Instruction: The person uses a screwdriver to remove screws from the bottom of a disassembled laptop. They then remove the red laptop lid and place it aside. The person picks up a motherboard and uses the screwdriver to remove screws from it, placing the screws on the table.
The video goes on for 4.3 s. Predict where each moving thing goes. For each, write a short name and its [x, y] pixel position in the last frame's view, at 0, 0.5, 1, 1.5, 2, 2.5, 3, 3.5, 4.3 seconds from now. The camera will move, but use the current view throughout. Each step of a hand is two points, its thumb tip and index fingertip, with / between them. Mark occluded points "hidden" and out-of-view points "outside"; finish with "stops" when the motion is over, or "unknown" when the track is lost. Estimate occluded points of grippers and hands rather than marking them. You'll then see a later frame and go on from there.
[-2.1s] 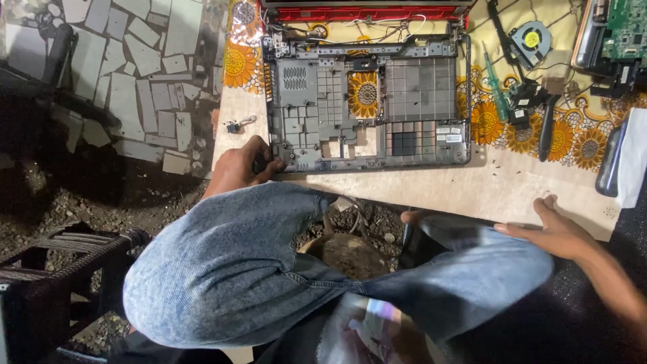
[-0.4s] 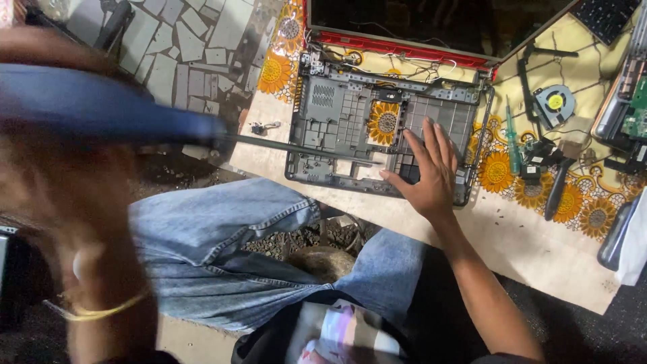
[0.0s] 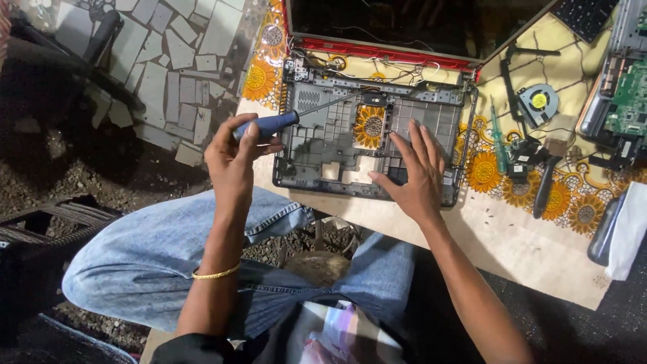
blue-handled screwdriver: [288, 119] [300, 122] [307, 125] [314, 92] [297, 126] [329, 155] [330, 153] [313, 132] [323, 142]
left hand: [252, 126]/[254, 115] [270, 131]/[268, 115] [286, 135]/[286, 119] [295, 88]/[301, 83] [266, 129]/[269, 124] [321, 176]/[313, 158] [327, 175]/[316, 160] [319, 152]/[306, 144] [325, 163]/[311, 151]

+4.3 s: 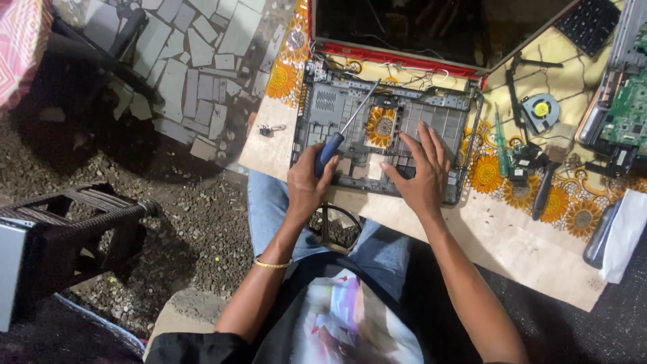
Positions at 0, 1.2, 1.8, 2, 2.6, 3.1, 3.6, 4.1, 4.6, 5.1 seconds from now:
blue-handled screwdriver: [337, 140] [343, 146] [339, 146] [339, 146] [334, 143] [340, 147] [340, 146] [344, 151] stops
right hand: [381, 163]/[400, 135] [382, 163]/[401, 135] [450, 149]/[440, 148] [486, 149]/[495, 145] [476, 156]/[478, 150] [471, 155]/[473, 153] stops

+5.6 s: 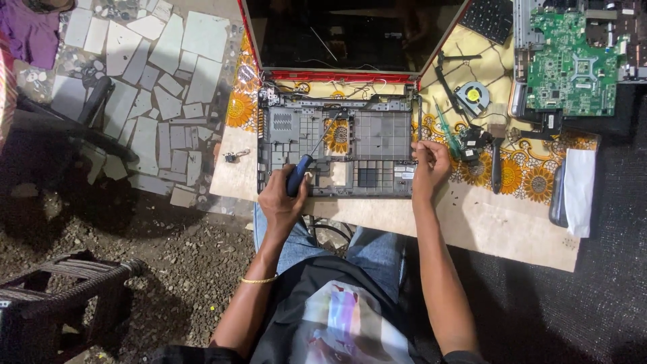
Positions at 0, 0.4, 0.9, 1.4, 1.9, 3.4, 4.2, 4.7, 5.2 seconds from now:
blue-handled screwdriver: [305, 160] [307, 160] [307, 160] [308, 161] [306, 162] [335, 168] [338, 165] stops
left hand: [305, 178]/[294, 168] [306, 177]/[295, 169] [307, 178]/[297, 170] [307, 180]/[296, 170] [304, 181]/[294, 170] [329, 189]/[319, 173] [326, 181]/[316, 171] stops
right hand: [419, 142]/[421, 141] [419, 142]/[420, 141] [421, 143]/[423, 143] [420, 143]/[422, 144] [422, 143]/[423, 144] [423, 145]/[424, 144] [453, 143]/[458, 139] [484, 115]/[483, 113] [470, 107]/[474, 75]

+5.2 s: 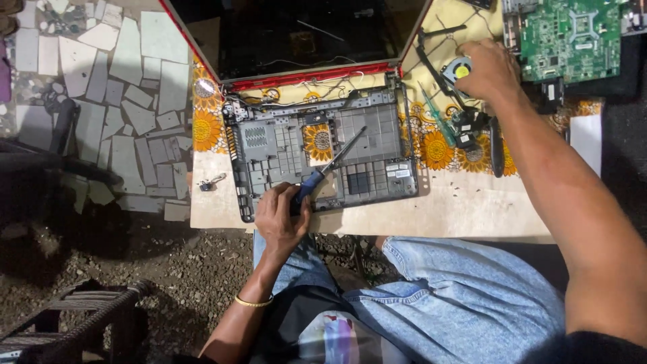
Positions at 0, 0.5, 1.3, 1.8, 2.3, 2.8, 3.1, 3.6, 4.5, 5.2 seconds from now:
cooling fan with yellow sticker: [460, 72] [460, 78] [380, 161] [362, 182] [361, 182] [361, 182] [361, 183] [360, 182] [363, 181] [365, 178]
right hand: [459, 87]/[459, 50] [451, 99]/[460, 56] [385, 186]/[371, 150] [371, 199]/[352, 167] [367, 198]/[356, 167] [362, 194]/[354, 164] [358, 198]/[351, 167] [361, 198]/[352, 167] [358, 192]/[354, 161] [359, 192]/[357, 160]

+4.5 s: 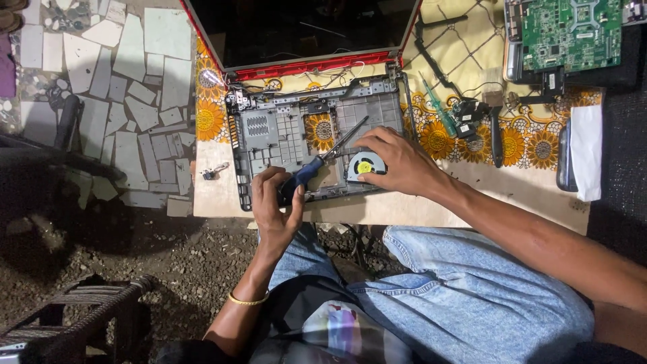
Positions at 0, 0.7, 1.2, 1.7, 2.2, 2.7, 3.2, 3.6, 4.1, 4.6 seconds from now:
blue-handled screwdriver: [316, 163] [316, 160] [313, 153] [310, 156] [310, 157] [309, 156] [310, 159] [304, 175] [198, 247] hidden
red laptop lid with screen: [305, 28] [305, 28] [305, 28] [305, 28] [305, 28] [304, 14] [323, 103] [322, 101] [324, 102] [340, 104]
cooling fan with yellow sticker: [365, 168] [368, 165] [371, 160] [376, 167] [410, 138] [459, 2] [443, 159] [440, 158] [438, 161] [436, 165]
left hand: [298, 188]/[289, 176] [299, 185]/[289, 174] [303, 180]/[291, 164] [302, 186]/[295, 165] [304, 185]/[297, 165] [306, 181]/[295, 165] [308, 189]/[297, 164] [294, 201]/[291, 178] [243, 216]/[240, 215] [338, 5]/[334, 2]
right hand: [361, 179]/[356, 148] [361, 178]/[360, 147] [365, 181]/[360, 144] [371, 185]/[366, 153] [402, 118]/[392, 121] outside [463, 114]/[454, 109] [467, 106]/[451, 98] [467, 112]/[451, 100] [465, 124]/[448, 108]

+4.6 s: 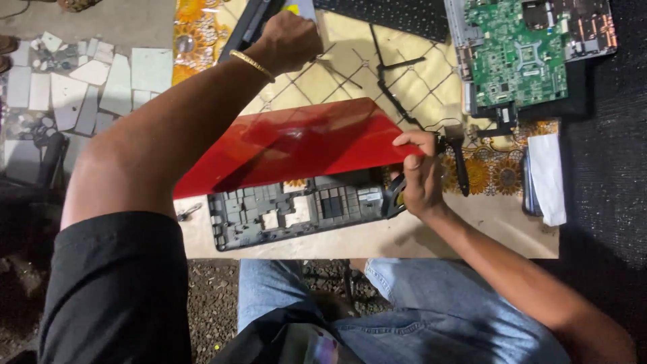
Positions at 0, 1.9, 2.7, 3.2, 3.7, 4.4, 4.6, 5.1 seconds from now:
blue-handled screwdriver: hidden hidden [256, 208] [256, 230] [252, 229] [232, 241] [227, 245] [231, 240]
red laptop lid with screen: [298, 145] [333, 122] [286, 127] [278, 116] [266, 63] [269, 71] stops
cooling fan with yellow sticker: [394, 196] [398, 169] [396, 166] [399, 144] [391, 38] [387, 175] [375, 196] [361, 190]
silver optical drive: [300, 10] hidden [307, 201] [296, 200] stops
right hand: [415, 158]/[402, 142] [422, 121]/[407, 115] [426, 119]/[411, 111] [414, 87]/[406, 85] outside [363, 148]/[371, 154] [351, 176]/[362, 180] [355, 170]/[353, 167]

